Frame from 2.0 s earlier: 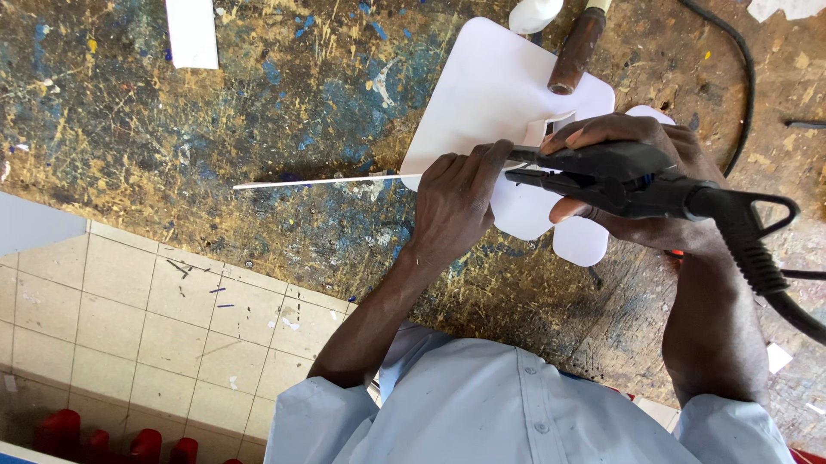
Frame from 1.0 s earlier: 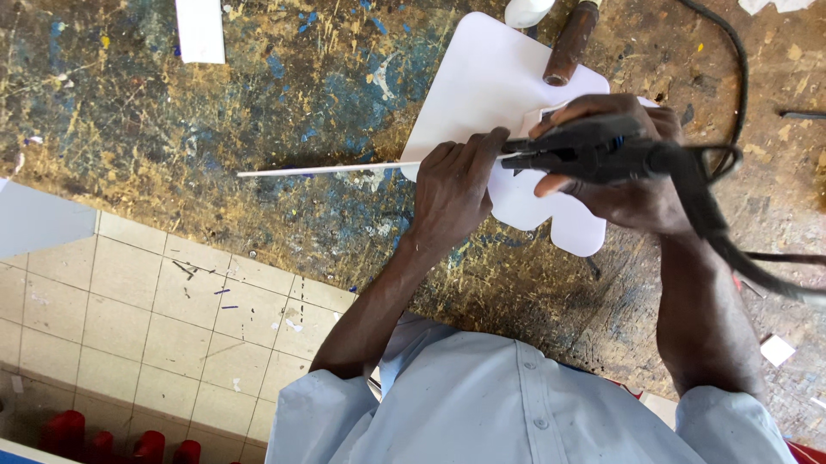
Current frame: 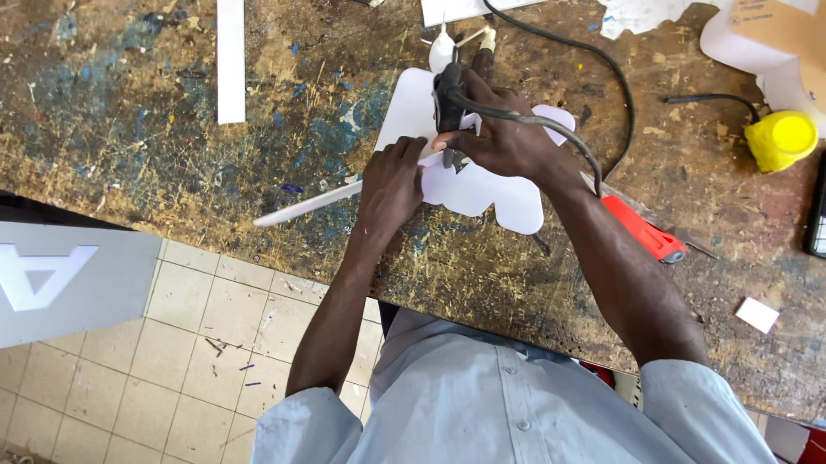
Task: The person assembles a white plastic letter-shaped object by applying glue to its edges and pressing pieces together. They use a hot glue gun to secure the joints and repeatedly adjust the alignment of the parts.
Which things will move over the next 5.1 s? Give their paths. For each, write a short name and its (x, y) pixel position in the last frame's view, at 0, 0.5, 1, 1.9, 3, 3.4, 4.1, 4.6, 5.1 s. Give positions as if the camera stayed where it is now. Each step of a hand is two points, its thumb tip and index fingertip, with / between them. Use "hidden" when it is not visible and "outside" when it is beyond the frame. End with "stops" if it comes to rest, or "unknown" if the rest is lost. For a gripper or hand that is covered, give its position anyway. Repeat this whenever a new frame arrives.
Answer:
black hair straightener: (449, 106) (447, 101) (463, 99) (656, 68) stops
long bent white plastic strip: (348, 189) (343, 245) (439, 165) (443, 160) (359, 143) (359, 133) (362, 136) (370, 141) (397, 154)
white letter-shaped plastic panel: (467, 187) (467, 187) (467, 187) (465, 184) (480, 157) (479, 154) (470, 138) (470, 138) (501, 141)
left hand: (420, 168)/(424, 139) (426, 178)/(429, 163) (432, 182)/(432, 175) (429, 183)/(433, 182) (423, 147)/(435, 140) (430, 147)/(438, 143) (435, 147)/(445, 140) (442, 153)/(450, 149) (466, 162)/(478, 149)
right hand: (433, 144)/(445, 86) (435, 144)/(440, 76) (451, 138)/(451, 107) (483, 151)/(459, 112) (465, 191)/(472, 165) (463, 159)/(455, 155) (461, 158)/(454, 153) (470, 158)/(467, 157) (507, 158)/(501, 154)

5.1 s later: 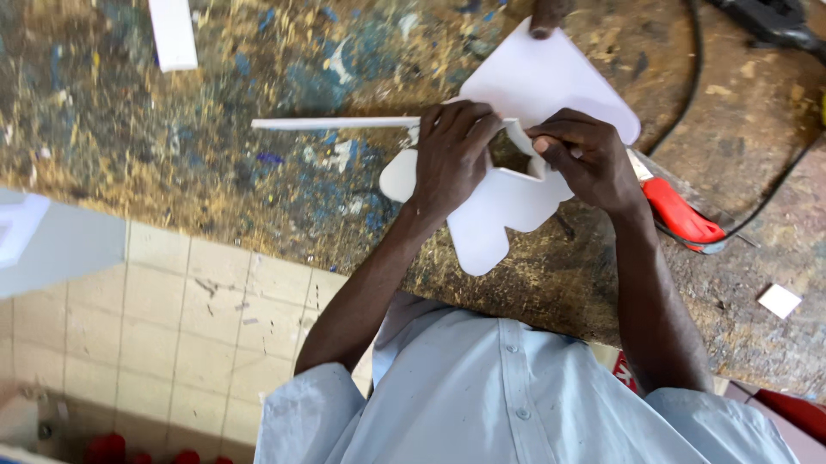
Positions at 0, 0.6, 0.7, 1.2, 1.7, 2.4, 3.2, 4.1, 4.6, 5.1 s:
black hair straightener: (774, 21) (774, 21) outside outside (786, 10) (767, 40) (617, 53) (610, 41) (583, 54) (572, 69)
long bent white plastic strip: (400, 122) (399, 126) (398, 125) (400, 126) (399, 125) (397, 122) (397, 111) (403, 101) stops
white letter-shaped plastic panel: (529, 103) (539, 117) stops
left hand: (484, 131)/(503, 119) (483, 130)/(498, 128) (485, 129)/(498, 128) (489, 126)/(501, 124) (489, 124)/(500, 126) (483, 130)/(498, 122) (480, 118)/(491, 114) (485, 111)/(509, 72) (487, 105)/(509, 69) (475, 111)/(514, 55)
right hand: (540, 134)/(532, 127) outside/(810, 30) outside/(814, 45) outside outside/(797, 4) (696, 111)/(697, 25) (559, 162)/(610, 44) (553, 163)/(611, 30) (528, 171)/(589, 33) (518, 174)/(580, 47)

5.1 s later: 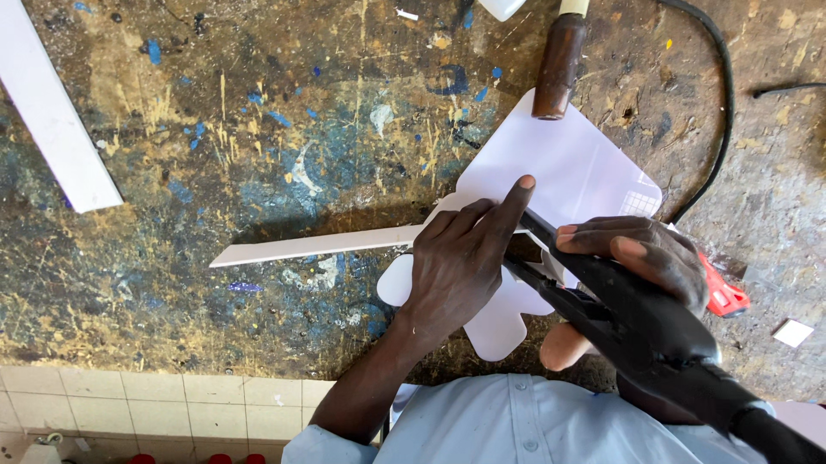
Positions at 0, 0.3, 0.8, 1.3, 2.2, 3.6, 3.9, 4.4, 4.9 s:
black hair straightener: (632, 316) (633, 314) (621, 299) (605, 267) (625, 303) (721, 220) outside outside outside
long bent white plastic strip: (385, 237) (385, 238) (383, 238) (384, 232) (385, 188) (359, 261) (349, 277) (362, 297) (377, 314)
left hand: (477, 226)/(524, 184) (485, 227)/(528, 184) (500, 222)/(530, 181) (512, 229)/(531, 188) (513, 217)/(541, 186) (485, 240)/(500, 212) (472, 244)/(476, 233) (476, 246)/(480, 239) (486, 254)/(486, 240)
right hand: (552, 366)/(626, 238) (548, 355)/(618, 234) (541, 345)/(595, 223) (529, 323)/(555, 276) (586, 388)/(584, 287) (682, 258)/(679, 246) outside outside (559, 242)/(543, 229)

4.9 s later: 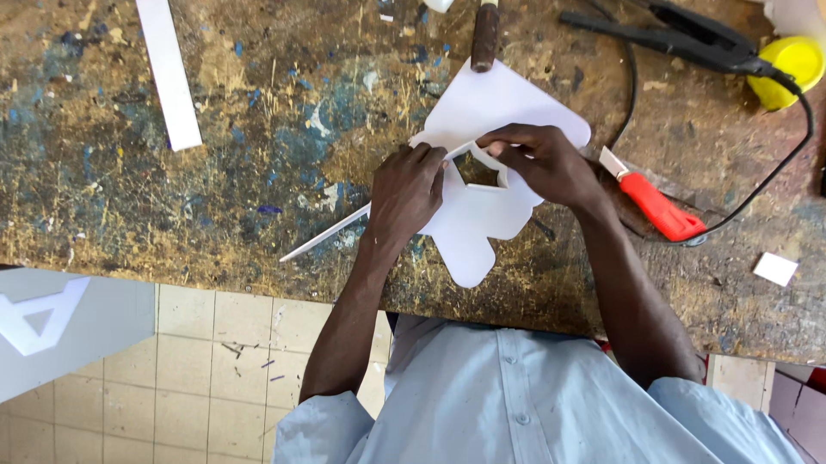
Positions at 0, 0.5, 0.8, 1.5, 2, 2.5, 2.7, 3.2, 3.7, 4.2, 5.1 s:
long bent white plastic strip: (361, 213) (365, 265) (359, 241) (370, 248) (356, 222) (368, 214) (371, 220) (457, 156) stops
left hand: (442, 163)/(444, 156) (448, 172)/(451, 165) (441, 173)/(447, 162) (444, 183)/(450, 169) (451, 167)/(451, 165) (450, 165)/(453, 164) (450, 168)/(456, 164) (445, 160)/(454, 160) (450, 162)/(446, 178) (454, 163)/(460, 154) (455, 164)/(458, 157)
right hand: (497, 151)/(482, 140) (489, 158)/(478, 145) (490, 160)/(478, 147) (489, 165)/(478, 151) (486, 166)/(476, 149) (488, 165)/(472, 150) (488, 163)/(472, 150) (488, 164)/(473, 152) (481, 164)/(471, 143) (483, 164)/(470, 147) (433, 8)/(470, 19)

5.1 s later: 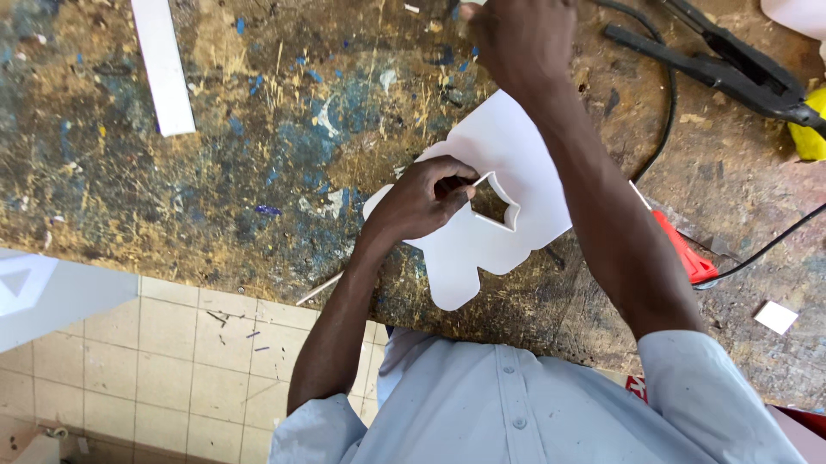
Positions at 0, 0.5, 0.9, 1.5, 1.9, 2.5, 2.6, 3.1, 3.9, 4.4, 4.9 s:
white glue bottle: (470, 5) (531, 35) (567, 99) (541, 120) (534, 126) (545, 125) (545, 127) (577, 87) (597, 83) stops
brown spray bottle: (506, 72) (506, 72) (506, 72) (506, 72) (506, 72) (506, 72) (506, 72) (506, 72) (506, 72) (497, 34) (572, 147)
left hand: (473, 190)/(476, 179) (474, 192)/(478, 180) (479, 183)/(475, 183) (468, 187)/(470, 173) (469, 185)/(470, 171) (469, 187)/(466, 173) (469, 188)/(466, 175) (476, 180)/(464, 182) (476, 193)/(465, 188) stops
right hand: (465, 7)/(505, 24) (516, 49)/(551, 23) (563, 84)/(564, 103) (516, 101)/(525, 104) (507, 110)/(517, 107) (518, 103)/(525, 106) (520, 103)/(527, 108) (553, 83)/(586, 65) (627, 120)/(640, 105) (491, 43)/outside (560, 166)/(549, 156)

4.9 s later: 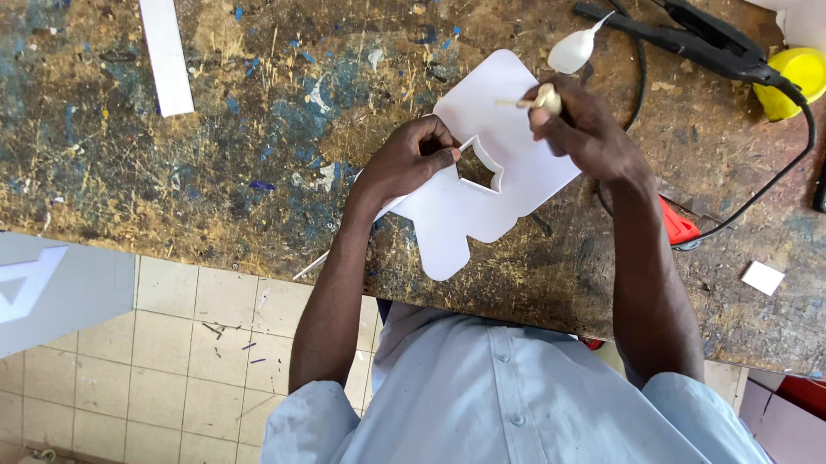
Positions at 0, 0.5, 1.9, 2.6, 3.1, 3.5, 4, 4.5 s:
long bent white plastic strip: (466, 144) (467, 144) (466, 143) (459, 137) (457, 132) (452, 141) (356, 187) (363, 154)
brown spray bottle: (552, 110) (535, 119) (540, 80) stops
left hand: (458, 152)/(448, 152) (453, 156)/(449, 148) (454, 154)/(449, 154) (452, 152)/(446, 148) (450, 147)/(445, 144) (445, 160)/(444, 151) (432, 169)/(445, 164) (431, 149)/(441, 146)
right hand: (541, 120)/(530, 112) (522, 78)/(518, 129) (500, 103)/(496, 106) (489, 117)/(486, 121) (478, 115)/(483, 106) (471, 128)/(471, 125) (469, 123)/(471, 134) (468, 123)/(472, 134)

